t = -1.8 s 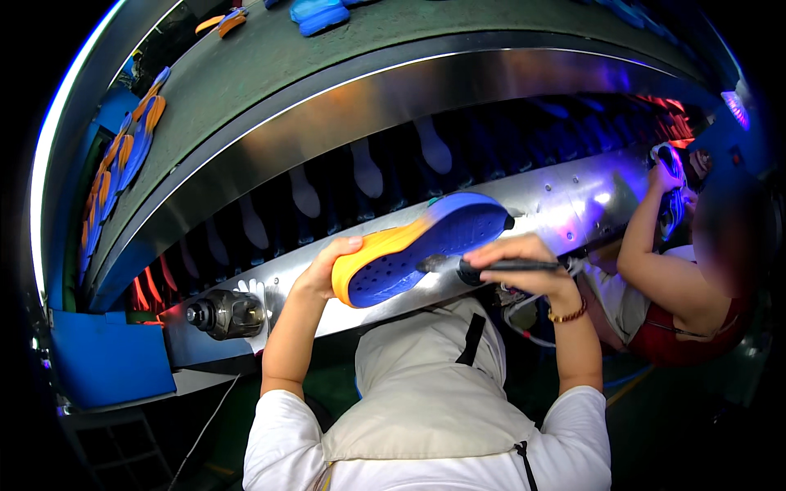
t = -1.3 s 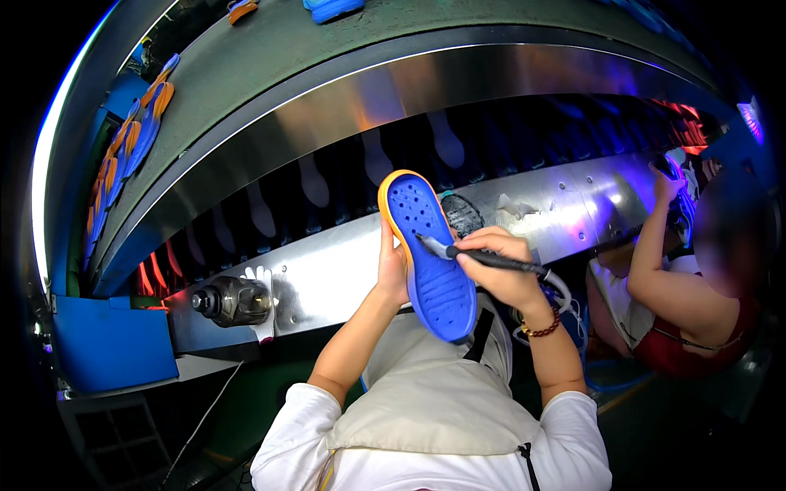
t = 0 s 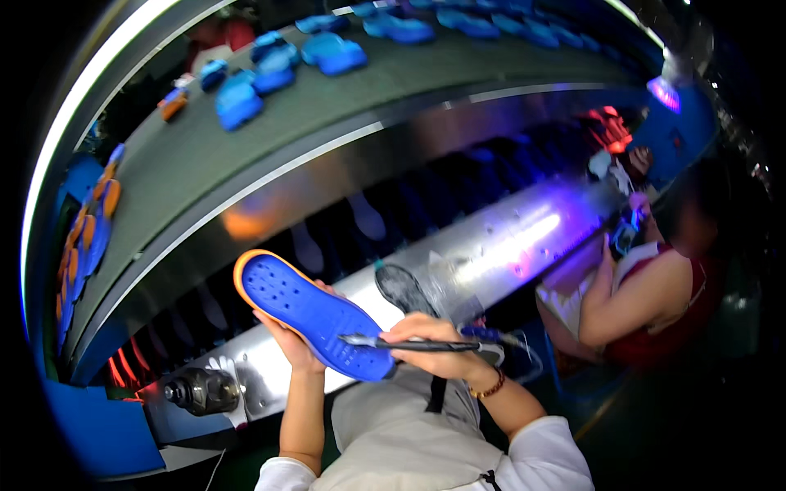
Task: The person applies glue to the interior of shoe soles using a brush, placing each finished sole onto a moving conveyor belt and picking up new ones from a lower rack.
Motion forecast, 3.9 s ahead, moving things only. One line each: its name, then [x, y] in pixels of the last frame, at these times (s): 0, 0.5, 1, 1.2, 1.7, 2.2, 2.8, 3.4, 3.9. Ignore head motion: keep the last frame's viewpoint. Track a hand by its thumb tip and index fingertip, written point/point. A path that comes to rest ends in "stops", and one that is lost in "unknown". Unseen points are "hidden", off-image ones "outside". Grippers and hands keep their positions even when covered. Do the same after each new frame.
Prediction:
black-handled glue brush: [409, 345] [421, 313] [410, 338] [419, 349] [429, 363] [457, 350] [440, 322] [466, 321] [452, 312]
orange and blue shoe sole: [314, 315] [303, 280] [330, 244] [334, 243] [392, 272] [399, 323] [388, 299] [344, 303] [132, 199]
left hand: [255, 312]/[306, 276] [244, 301]/[290, 250] [288, 298]/[320, 257] [291, 293]/[323, 253] [329, 279]/[365, 275] [365, 306]/[387, 313] [347, 296]/[377, 289] [289, 339]/[319, 314] [165, 170]/[182, 150]
right hand: [397, 354]/[388, 340] [412, 324]/[404, 309] [404, 344]/[399, 330] [406, 359]/[399, 347] [410, 377]/[399, 368] [444, 360]/[430, 360] [434, 336]/[418, 324] [472, 322]/[462, 315] [454, 310]/[448, 303]

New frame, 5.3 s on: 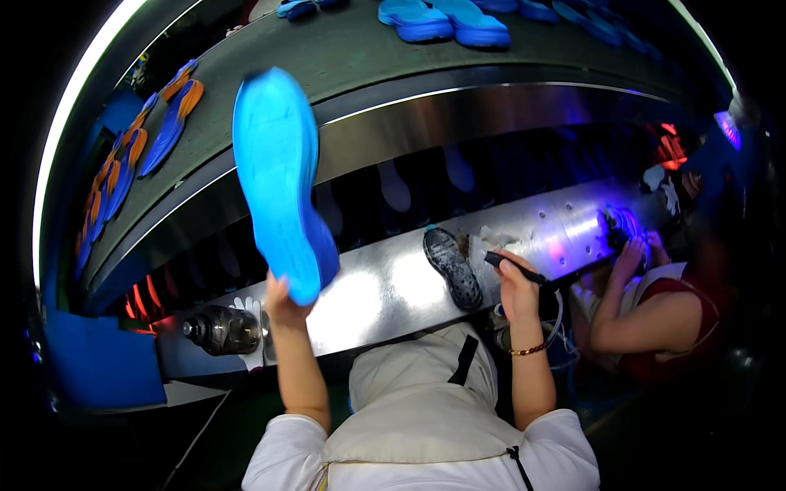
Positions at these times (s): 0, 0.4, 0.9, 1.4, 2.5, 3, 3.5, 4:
black-handled glue brush: [510, 264] [469, 266] [425, 310] [446, 309] [468, 316] [470, 308] [495, 317] [495, 299]
light blue shoe sole: [282, 184] [413, 290] [384, 267] [407, 283] [355, 244] [436, 237] [435, 294] [410, 281]
left hand: [279, 283]/[291, 237] [358, 268]/[431, 266] [343, 255]/[397, 245] [353, 256]/[412, 243] [295, 239]/[369, 209] [382, 255]/[415, 242] [400, 271]/[422, 283] [358, 259]/[392, 267]
right hand: [504, 265]/[500, 251] [465, 268]/[459, 255] [414, 311]/[411, 299] [434, 322]/[424, 310] [461, 330]/[452, 316] [460, 325]/[447, 308] [481, 331]/[466, 322] [476, 312]/[468, 300]

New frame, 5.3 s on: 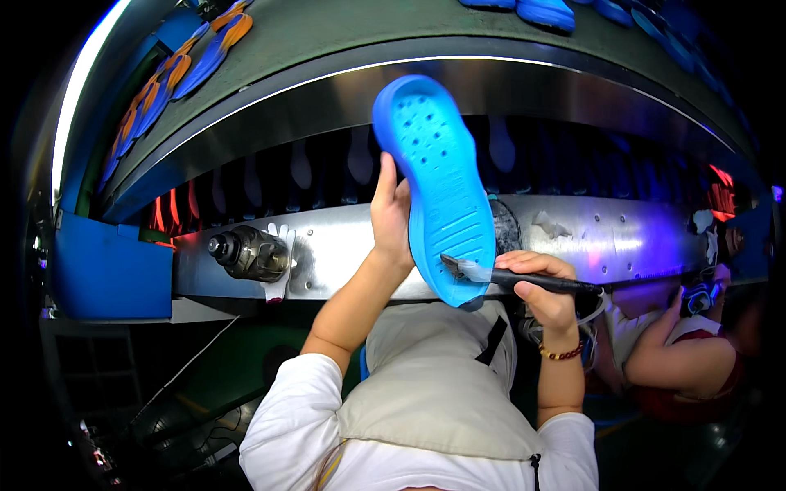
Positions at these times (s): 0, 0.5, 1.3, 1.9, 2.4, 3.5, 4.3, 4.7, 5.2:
black-handled glue brush: [518, 277] [477, 315] [523, 313] [512, 285] [509, 264] [552, 272] [512, 235] [470, 252] [496, 283]
light blue shoe sole: [440, 193] [459, 178] [490, 265] [476, 247] [468, 230] [230, 40] stops
light blue shoe sole: [489, 2] [489, 2] [489, 2] [489, 2] [489, 2] outside [463, 261] [452, 242] [457, 256]
left hand: [368, 159]/[456, 151] [402, 205]/[453, 188] [471, 230]/[486, 251] [441, 226]/[470, 230] [438, 217]/[468, 220] outside [418, 229]/[487, 242] [409, 218]/[459, 215] [411, 220]/[472, 224]
right hand: [516, 286]/[512, 270] [469, 320]/[466, 303] [505, 320]/[494, 310] [511, 287]/[497, 273] [498, 253]/[499, 238] [544, 268]/[544, 251] [514, 239]/[507, 226] [456, 251]/[456, 236] [475, 290]/[472, 275]

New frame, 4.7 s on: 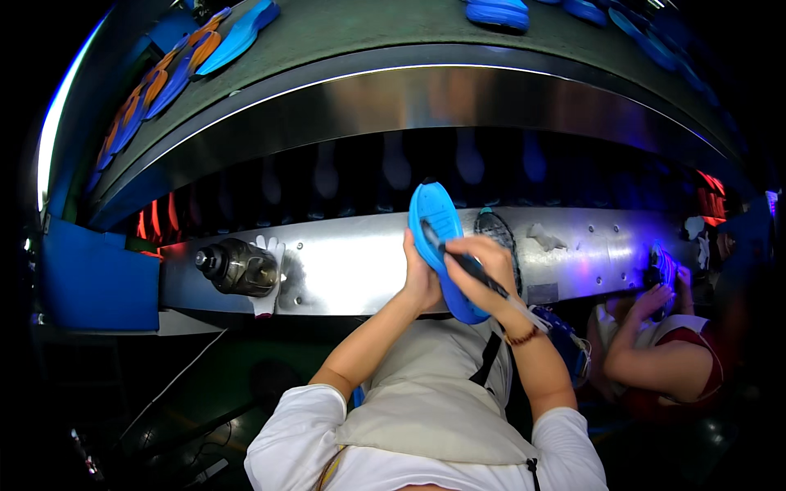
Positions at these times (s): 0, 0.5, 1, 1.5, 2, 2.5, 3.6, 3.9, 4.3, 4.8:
black-handled glue brush: [467, 261] [496, 290] [497, 303] [504, 284] [511, 295] [515, 309] [544, 305] [539, 313] [488, 284] [502, 331]
light blue shoe sole: [447, 253] [453, 266] [414, 231] [405, 209] [414, 208] [499, 224] [458, 251] [440, 249] [454, 247] [427, 229]
left hand: [404, 230]/[454, 226] [406, 231]/[467, 234] [357, 220]/[439, 205] [336, 204]/[421, 180] [344, 192]/[434, 180] [429, 228]/[471, 226] [398, 220]/[432, 235] [385, 201]/[425, 222] [421, 215]/[471, 224] [377, 207]/[444, 198]
right hand: [453, 260]/[453, 246] [475, 298]/[471, 283] [483, 311]/[476, 298] [494, 294]/[491, 276] [500, 311]/[494, 292] [498, 330]/[489, 309] [525, 314]/[519, 299] [525, 324]/[520, 306] [478, 284]/[478, 272] [484, 330]/[480, 315]

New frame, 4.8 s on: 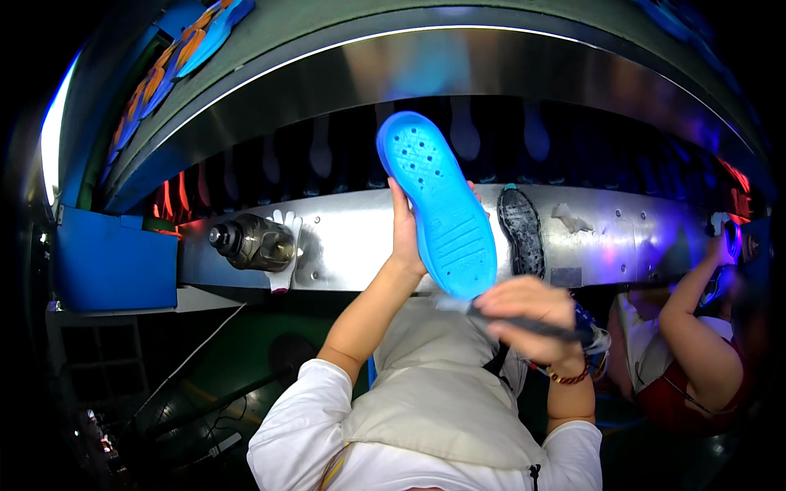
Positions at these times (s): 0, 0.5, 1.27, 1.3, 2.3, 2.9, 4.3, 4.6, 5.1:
black-handled glue brush: [513, 320] [516, 283] [499, 346] [500, 350] [548, 295] [538, 240] [564, 255] [572, 262] [587, 271]
light blue shoe sole: [440, 205] [471, 175] [494, 177] [499, 188] [457, 260] [474, 218] outside stops
left hand: [387, 180]/[458, 172] [400, 209]/[472, 183] [424, 166]/[480, 167] [426, 164]/[482, 170] [436, 242]/[450, 249] [431, 211]/[466, 212] outside outside outside
right hand: [494, 317]/[491, 302] [513, 297]/[515, 274] [485, 343]/[477, 329] [481, 356]/[472, 343] [537, 304]/[527, 288] [521, 239]/[519, 226] [558, 257]/[559, 234] [570, 264]/[572, 244] [580, 267]/[582, 250]

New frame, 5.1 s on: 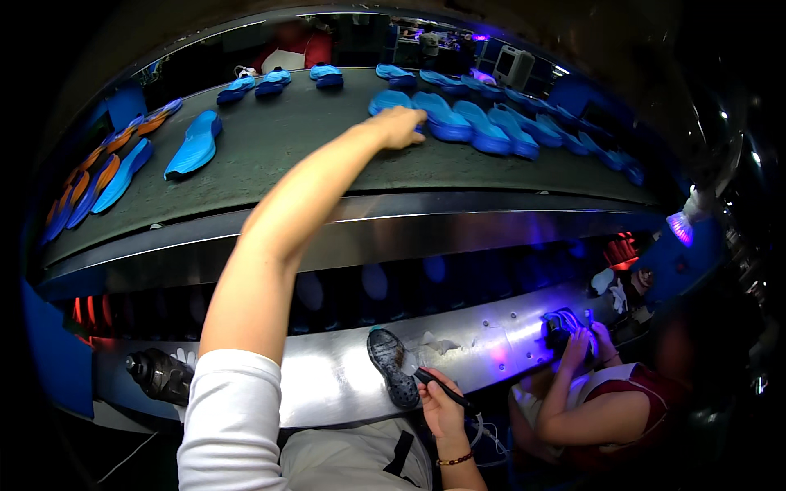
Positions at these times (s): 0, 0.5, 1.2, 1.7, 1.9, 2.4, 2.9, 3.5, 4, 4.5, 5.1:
black-handled glue brush: [438, 385] [446, 385] [406, 371] [368, 357] [361, 385] [384, 384] [392, 385] [392, 407] [397, 387] [415, 403] [397, 385]
light blue shoe sole: [392, 108] [324, 179] [350, 380] [356, 377] [341, 368] [353, 377] [330, 351] [300, 331] [305, 326] [305, 321] [367, 302]
left hand: [422, 139]/[418, 124] [277, 177]/[282, 165] [302, 353]/[364, 360] [313, 352]/[359, 347] [300, 342]/[347, 341] [311, 339]/[368, 342] [275, 331]/[349, 325] [241, 324]/[310, 300] [243, 318]/[316, 295] [241, 310]/[316, 290] [299, 332]/[366, 314]
right hand: [431, 384]/[430, 370] [441, 384]/[439, 373] [404, 375]/[399, 361] [357, 358]/[356, 348] [350, 389]/[347, 375] [367, 388]/[361, 375] [381, 396]/[374, 381] [380, 415]/[372, 402] [387, 397]/[383, 379] [395, 421]/[388, 403] [390, 394]/[384, 377]

